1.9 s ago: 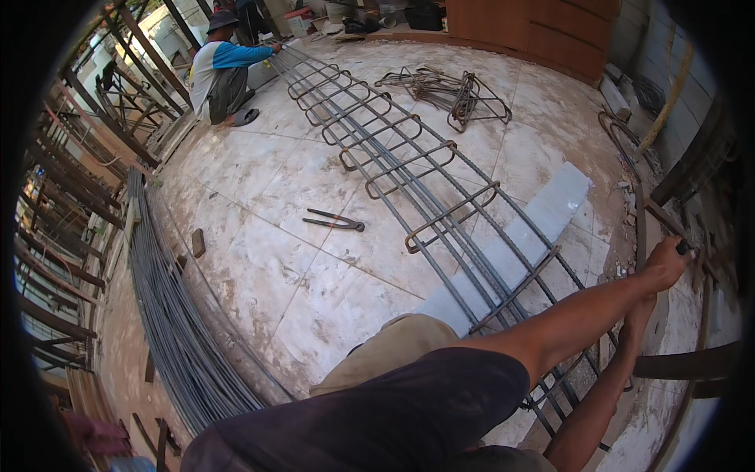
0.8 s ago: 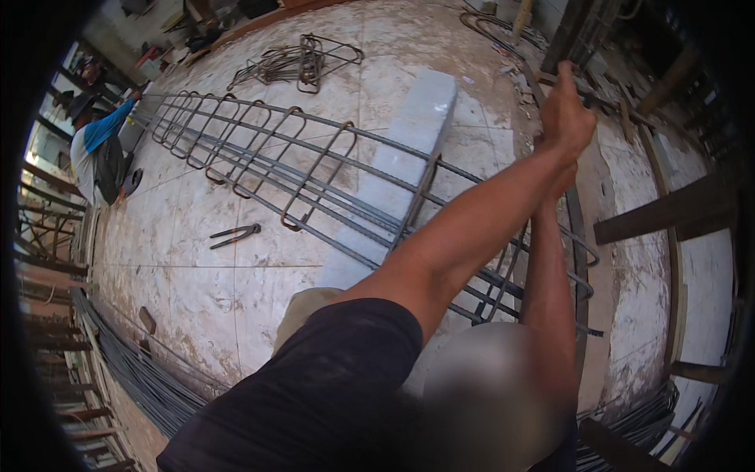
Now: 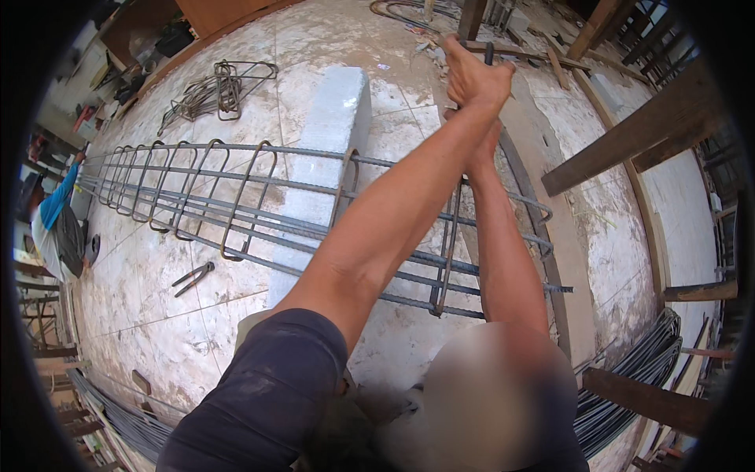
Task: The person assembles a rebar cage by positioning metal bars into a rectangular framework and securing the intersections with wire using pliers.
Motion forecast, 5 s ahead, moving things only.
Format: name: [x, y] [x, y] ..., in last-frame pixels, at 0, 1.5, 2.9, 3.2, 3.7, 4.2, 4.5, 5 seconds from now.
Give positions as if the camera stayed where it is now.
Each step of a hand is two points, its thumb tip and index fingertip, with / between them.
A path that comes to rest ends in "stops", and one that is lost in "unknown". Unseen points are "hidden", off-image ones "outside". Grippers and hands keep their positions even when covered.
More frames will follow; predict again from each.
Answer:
black-handled tying pliers with orange bands: [487, 71] [444, 69] [472, 98] [467, 97] [462, 98] [470, 107] [470, 105] [468, 112]
left hand: [508, 70]/[453, 40] [474, 36]/[452, 44] [517, 68]/[498, 66] [503, 58]/[488, 59] [491, 59]/[479, 63] [505, 58]/[490, 69] [494, 41]/[490, 65] [489, 40]/[488, 60]

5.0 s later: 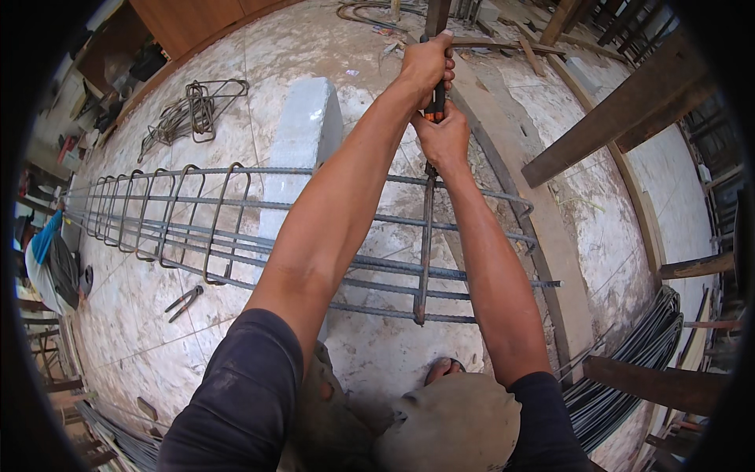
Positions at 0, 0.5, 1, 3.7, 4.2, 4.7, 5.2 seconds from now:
black-handled tying pliers with orange bands: [435, 111] [452, 107] [424, 106] hidden [589, 309] [527, 332] [485, 344]
left hand: [451, 34]/[451, 55] [471, 28]/[451, 39] [427, 47]/[387, 41] unknown
right hand: [406, 112]/[428, 120] [428, 103]/[446, 119] [399, 107]/[424, 114] unknown

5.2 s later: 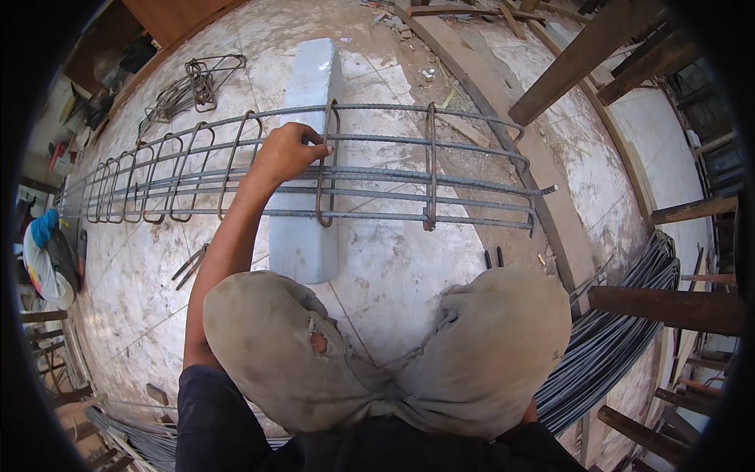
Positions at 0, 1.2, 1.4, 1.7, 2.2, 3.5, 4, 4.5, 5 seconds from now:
black-handled tying pliers with orange bands: [494, 262] [494, 262] [494, 262] [494, 262] [494, 262] [501, 270] [582, 273] [531, 118] [475, 72]
left hand: [328, 150]/[313, 147] [326, 155]/[318, 150] [328, 155]/[322, 150] [326, 155]/[319, 151] [330, 131]/[318, 125] [434, 154]/[420, 152] [435, 159]/[425, 163] [438, 160]/[429, 165] [439, 164]/[428, 168]
right hand: [462, 301]/[468, 297] [448, 267]/[453, 259] [444, 267]/[449, 260] [439, 268]/[444, 260] [467, 280]/[478, 267] [488, 296]/[506, 285] [578, 274]/[581, 264] [563, 80]/[544, 83] [489, 37]/[484, 48]

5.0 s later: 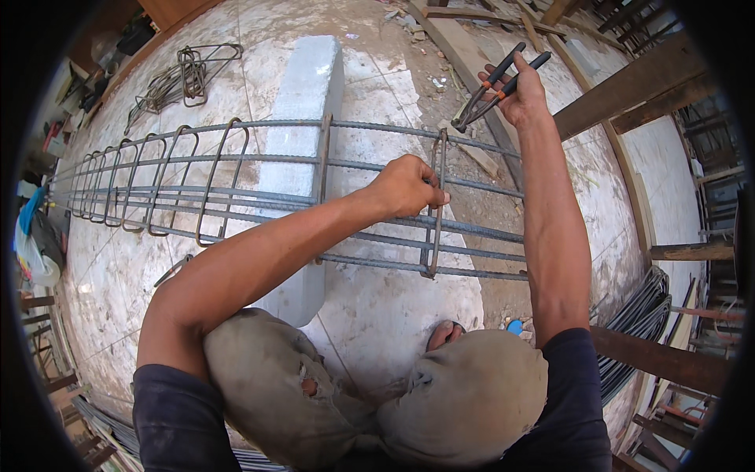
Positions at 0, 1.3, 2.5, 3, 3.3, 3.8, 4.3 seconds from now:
black-handled tying pliers with orange bands: [495, 92] [451, 71] [447, 92] [429, 84] [445, 88] [471, 80] [477, 72]
left hand: [445, 200]/[432, 202] [444, 202]/[431, 200] [467, 8]/[438, 12] [442, 11]/[446, 23] [467, 4]/[445, 10] [293, 86]/[272, 84] [331, 186]/[317, 178]
right hand: [517, 54]/[508, 64] [436, 28]/[433, 52] [421, 41]/[434, 53] [410, 62]/[423, 66] [425, 57]/[442, 65] [466, 50]/[474, 61] [472, 49]/[497, 23]

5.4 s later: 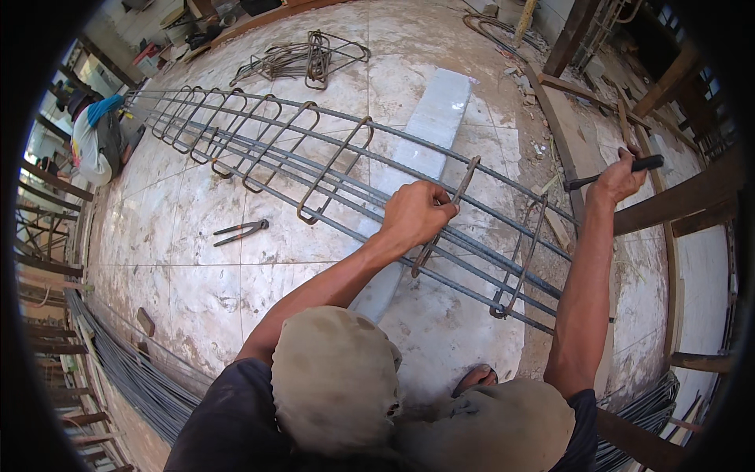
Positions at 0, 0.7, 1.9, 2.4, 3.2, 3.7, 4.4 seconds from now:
black-handled tying pliers with orange bands: [613, 173] [581, 352] [509, 371] [510, 365] stops
rectangular steel stirrup: [447, 216] [435, 217] [435, 211] [439, 213] [432, 211] [439, 215] [440, 216]
left hand: [454, 211]/[441, 207] [452, 206]/[438, 200] [427, 204]/[422, 203] [434, 206]/[430, 208] [436, 206]/[431, 204] [440, 211]/[436, 209] [440, 219]/[432, 215]
right hand: [624, 150]/[628, 144] [565, 362]/[565, 356] [492, 383]/[502, 376] [505, 374]/[509, 372] [506, 380]/[517, 376] [503, 386]/[514, 380] [501, 385]/[513, 378]

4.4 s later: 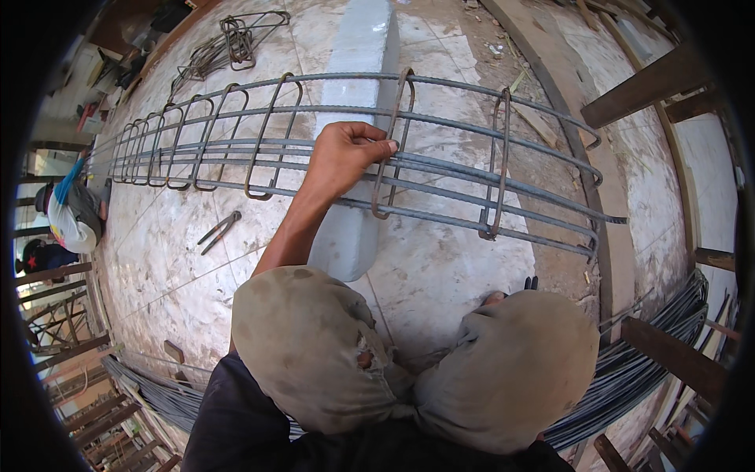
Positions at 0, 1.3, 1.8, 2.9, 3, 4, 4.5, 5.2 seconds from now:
black-handled tying pliers with orange bands: [531, 284] [526, 300] [536, 337] [656, 389] [661, 382] [677, 97] [640, 23] outside
left hand: [392, 147]/[384, 145] [375, 162]/[364, 160] [250, 198]/[248, 215] [220, 471]/outside [214, 468]/outside [238, 439]/[276, 457] [280, 357]/[363, 399] unknown
right hand: [524, 309]/[535, 299] [514, 310]/[529, 296] [529, 345]/[538, 334] [640, 378]/[637, 376] [644, 370]/[641, 367] [731, 178]/[729, 186] [640, 27]/[646, 39] outside

